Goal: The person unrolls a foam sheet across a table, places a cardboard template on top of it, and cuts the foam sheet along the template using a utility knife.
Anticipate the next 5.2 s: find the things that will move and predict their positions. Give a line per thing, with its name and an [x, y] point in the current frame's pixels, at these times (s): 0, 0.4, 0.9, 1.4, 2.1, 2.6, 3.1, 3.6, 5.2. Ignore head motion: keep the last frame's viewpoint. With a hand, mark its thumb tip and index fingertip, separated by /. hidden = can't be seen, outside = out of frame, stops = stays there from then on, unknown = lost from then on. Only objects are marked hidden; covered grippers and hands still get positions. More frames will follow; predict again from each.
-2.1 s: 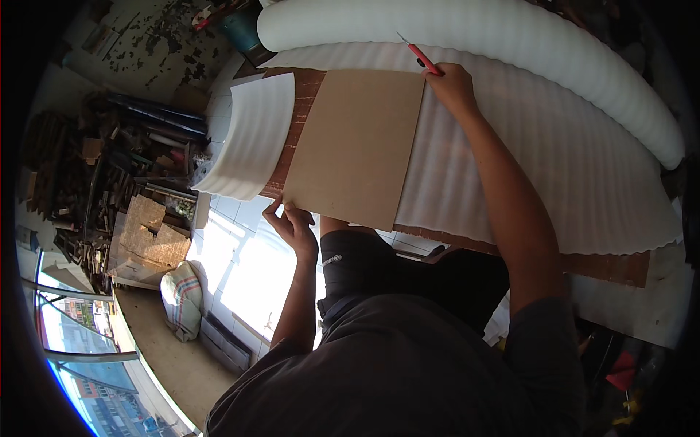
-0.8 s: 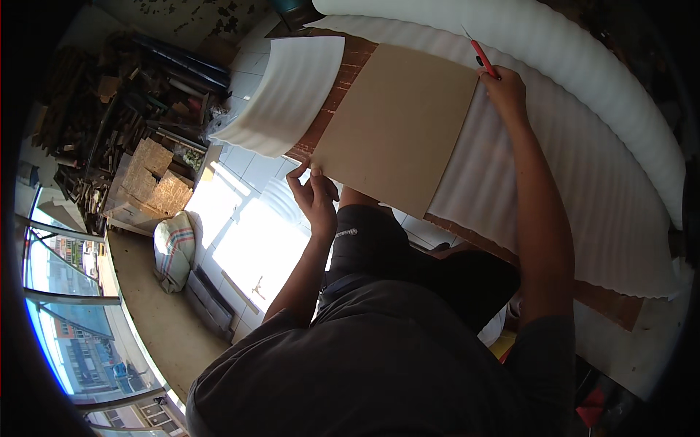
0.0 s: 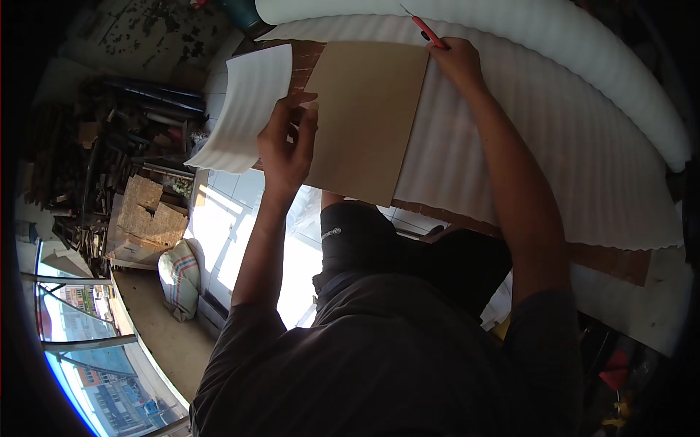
red utility knife: [429, 33] [424, 35] [450, 27] [458, 25] [393, 25] [359, 33] [357, 37] [384, 37] [462, 47]
left hand: [311, 111]/[310, 100] [359, 65]/[356, 55] [373, 73]/[365, 60] [387, 80]/[380, 57] [397, 85]/[390, 60] [399, 83]/[393, 58] [399, 83]/[394, 59] [399, 83]/[393, 59] [393, 83]/[388, 58]
right hand: [429, 45]/[434, 53] [426, 47]/[431, 54] [437, 41]/[435, 44] [443, 30]/[437, 43] [386, 30]/[388, 40] [364, 36]/[347, 30] [367, 39]/[346, 37] [393, 40]/[369, 36] [474, 53]/[458, 35]

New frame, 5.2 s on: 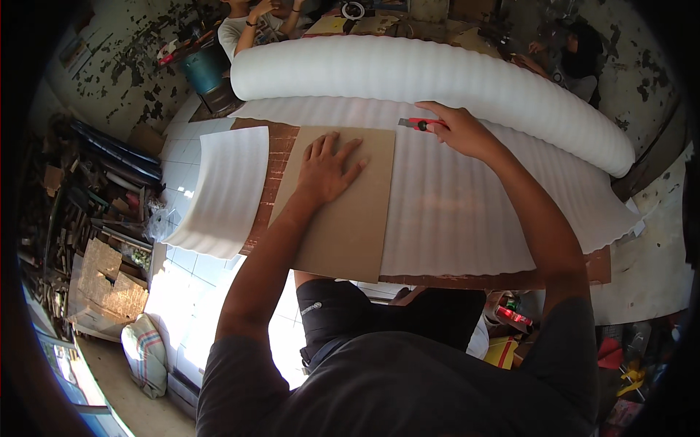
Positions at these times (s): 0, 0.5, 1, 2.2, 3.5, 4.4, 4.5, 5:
red utility knife: [423, 125] [420, 144] [408, 149] [405, 146] [402, 218] [388, 300] [387, 305] [384, 324]
left hand: [362, 163]/[355, 138] [367, 168]/[377, 149] [386, 165]/[389, 146] [387, 167]/[384, 143] [394, 167]/[390, 142] [403, 167]/[391, 140] [403, 167]/[391, 140] [393, 161]/[389, 141]
right hand: [434, 129]/[419, 113] [420, 155]/[424, 140] [408, 162]/[415, 142] [393, 146]/[403, 133] [394, 223]/[398, 199] [382, 312]/[385, 283] [382, 318]/[385, 288] [379, 341]/[380, 310]

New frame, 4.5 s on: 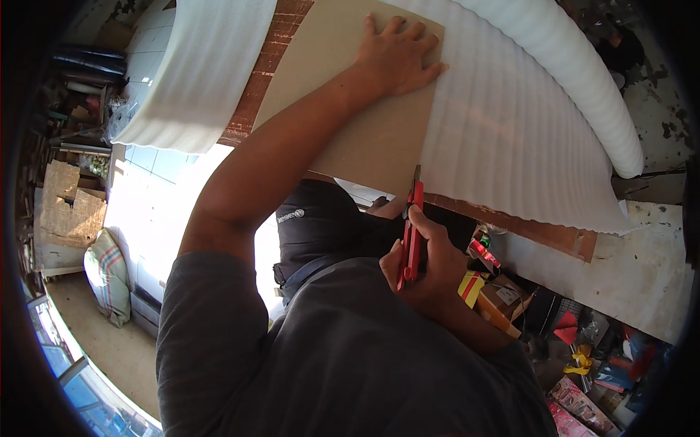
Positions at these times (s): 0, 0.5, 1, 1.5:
red utility knife: [412, 227] [403, 251] [461, 259] [546, 178]
left hand: [441, 68]/[430, 36] [432, 58]/[428, 35] [414, 39]/[415, 24] [406, 39]/[407, 24]
right hand: [400, 242]/[416, 207] [390, 269]/[404, 233] [457, 280]/[475, 248] [529, 198]/[552, 171]

